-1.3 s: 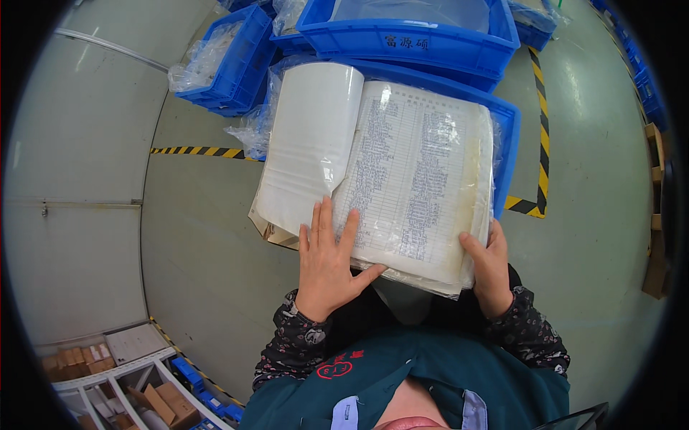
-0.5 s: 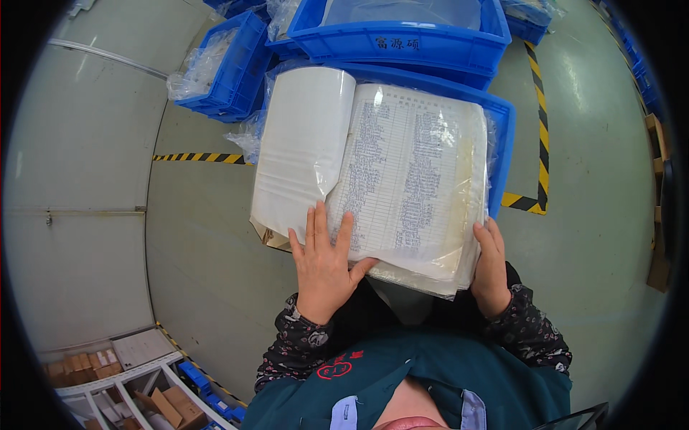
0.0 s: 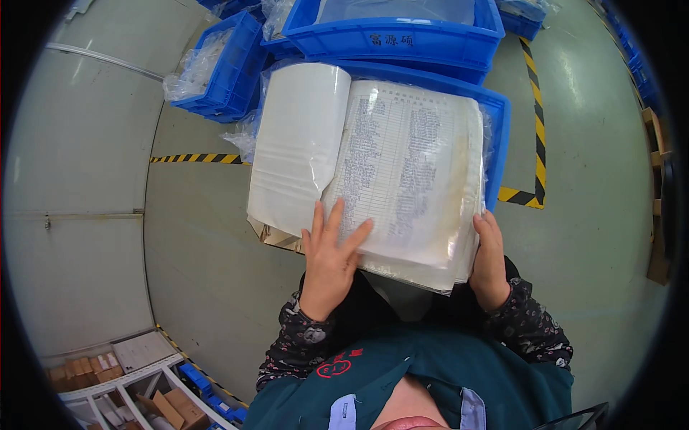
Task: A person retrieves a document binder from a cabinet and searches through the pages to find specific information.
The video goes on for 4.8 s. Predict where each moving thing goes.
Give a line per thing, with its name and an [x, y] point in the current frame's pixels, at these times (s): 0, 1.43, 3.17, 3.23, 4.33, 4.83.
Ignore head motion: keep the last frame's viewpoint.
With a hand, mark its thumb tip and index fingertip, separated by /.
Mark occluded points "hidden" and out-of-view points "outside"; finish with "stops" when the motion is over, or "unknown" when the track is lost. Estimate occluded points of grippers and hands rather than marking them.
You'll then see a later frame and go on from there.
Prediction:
ring binder with plastic-sleeved pages: [365, 176] [349, 173] [349, 169] stops
left hand: [355, 254]/[362, 220] [308, 240]/[312, 229] [315, 238]/[320, 242] [313, 241]/[320, 236] [329, 233]/[328, 215] [332, 234]/[327, 215]
right hand: [476, 216]/[463, 206] [460, 223]/[463, 204] [462, 222]/[464, 201] [463, 221]/[464, 201] stops

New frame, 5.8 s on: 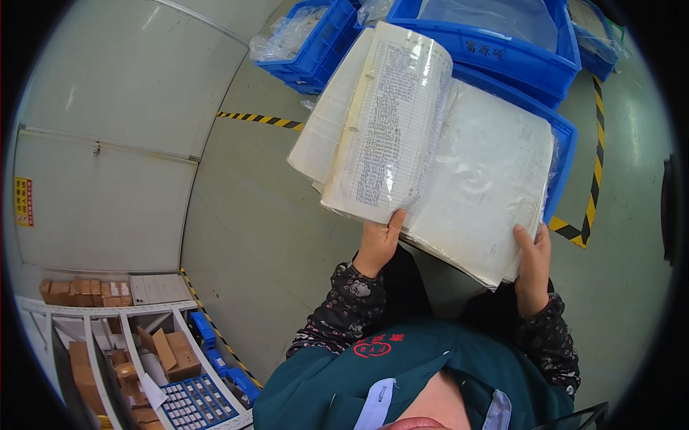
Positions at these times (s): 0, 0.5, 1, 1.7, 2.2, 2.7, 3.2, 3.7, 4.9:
left hand: [403, 213]/[401, 196] [402, 213]/[400, 196] [400, 216]/[398, 199] [398, 219]/[397, 201] [397, 219]/[395, 201] [395, 219]/[393, 202] [384, 215]/[383, 198] [361, 208]/[363, 188] [347, 204]/[353, 185]
right hand: [518, 227]/[521, 212] [517, 228]/[520, 213] [517, 229]/[519, 214] [515, 231]/[520, 214] [514, 232]/[519, 216] [513, 233]/[518, 216] [512, 234]/[518, 217] [511, 234]/[517, 217] [509, 240]/[516, 220]

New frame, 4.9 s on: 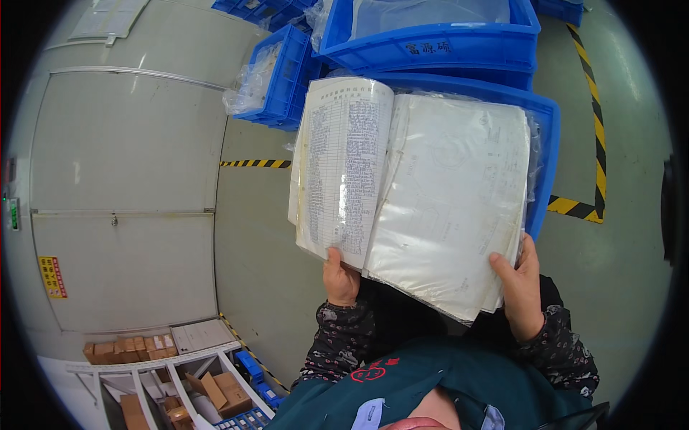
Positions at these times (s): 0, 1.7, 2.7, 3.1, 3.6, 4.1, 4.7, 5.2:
left hand: [329, 248]/[335, 226] [329, 244]/[337, 224] [338, 248]/[338, 227] [340, 245]/[339, 224] [344, 246]/[342, 225] [351, 249]/[348, 228] [353, 251]/[353, 231] [354, 250]/[354, 232]

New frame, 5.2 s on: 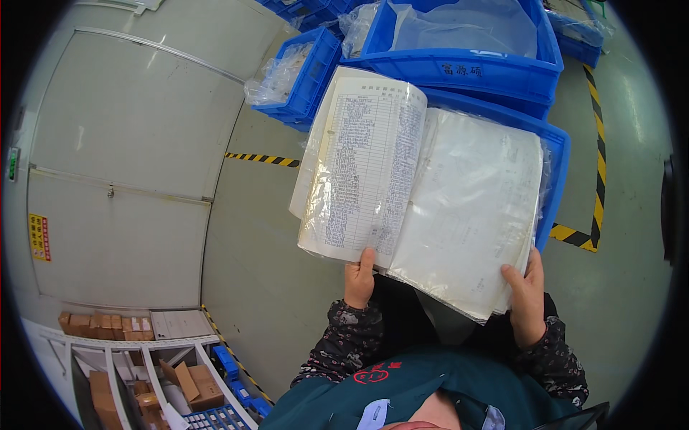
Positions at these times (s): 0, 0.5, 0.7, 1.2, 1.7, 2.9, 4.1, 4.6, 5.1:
ring binder with plastic-sleeved pages: [416, 193] [415, 193] [415, 196] [422, 207] [432, 210] [431, 203] [435, 197] stops
left hand: [368, 252]/[369, 234] [369, 251]/[371, 234] [370, 253]/[371, 234] [411, 298]/[417, 260] [365, 274]/[288, 278] [402, 154]/[420, 141] [421, 149]/[439, 140] [421, 148]/[439, 141] [418, 150]/[433, 143]

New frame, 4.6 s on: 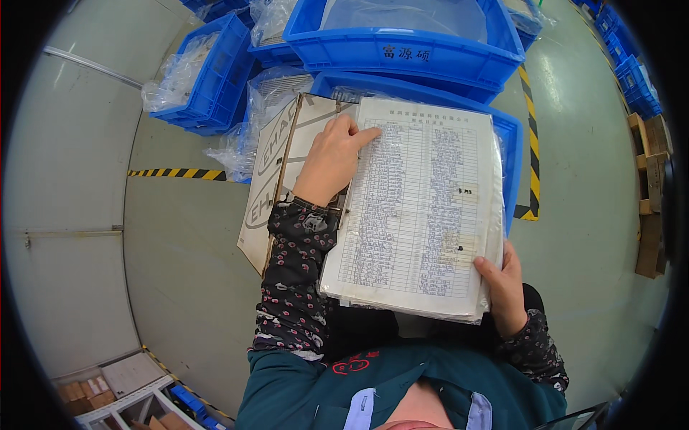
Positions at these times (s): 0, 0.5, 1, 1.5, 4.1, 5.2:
left hand: [356, 145]/[376, 135] [351, 147]/[368, 137] [358, 163]/[366, 148] [354, 178]/[361, 163] [338, 286]/[353, 275] [342, 293]/[359, 280]

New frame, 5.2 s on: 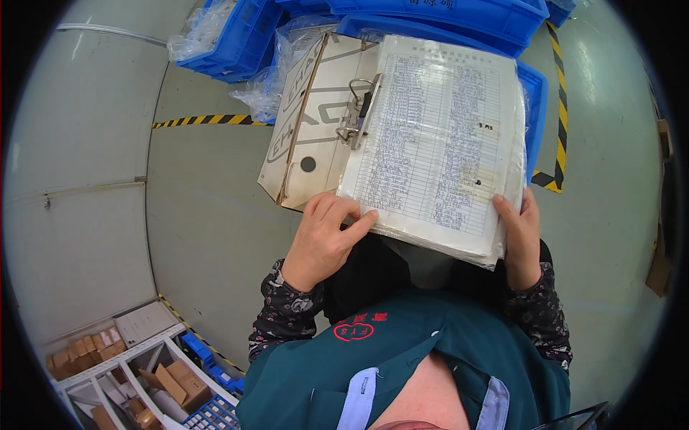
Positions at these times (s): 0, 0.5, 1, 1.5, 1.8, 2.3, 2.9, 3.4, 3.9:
ring binder with plastic-sleeved pages: [397, 143] [398, 143] [397, 144] [397, 144] [398, 144] [399, 144] [399, 143] [406, 143] [412, 142]
left hand: [353, 229]/[372, 215] [354, 230]/[374, 217] [353, 232]/[372, 217] [355, 231]/[371, 217] [355, 231]/[371, 217] [360, 234]/[374, 218] [365, 238]/[374, 218] [378, 251]/[385, 221] [409, 267]/[423, 248]

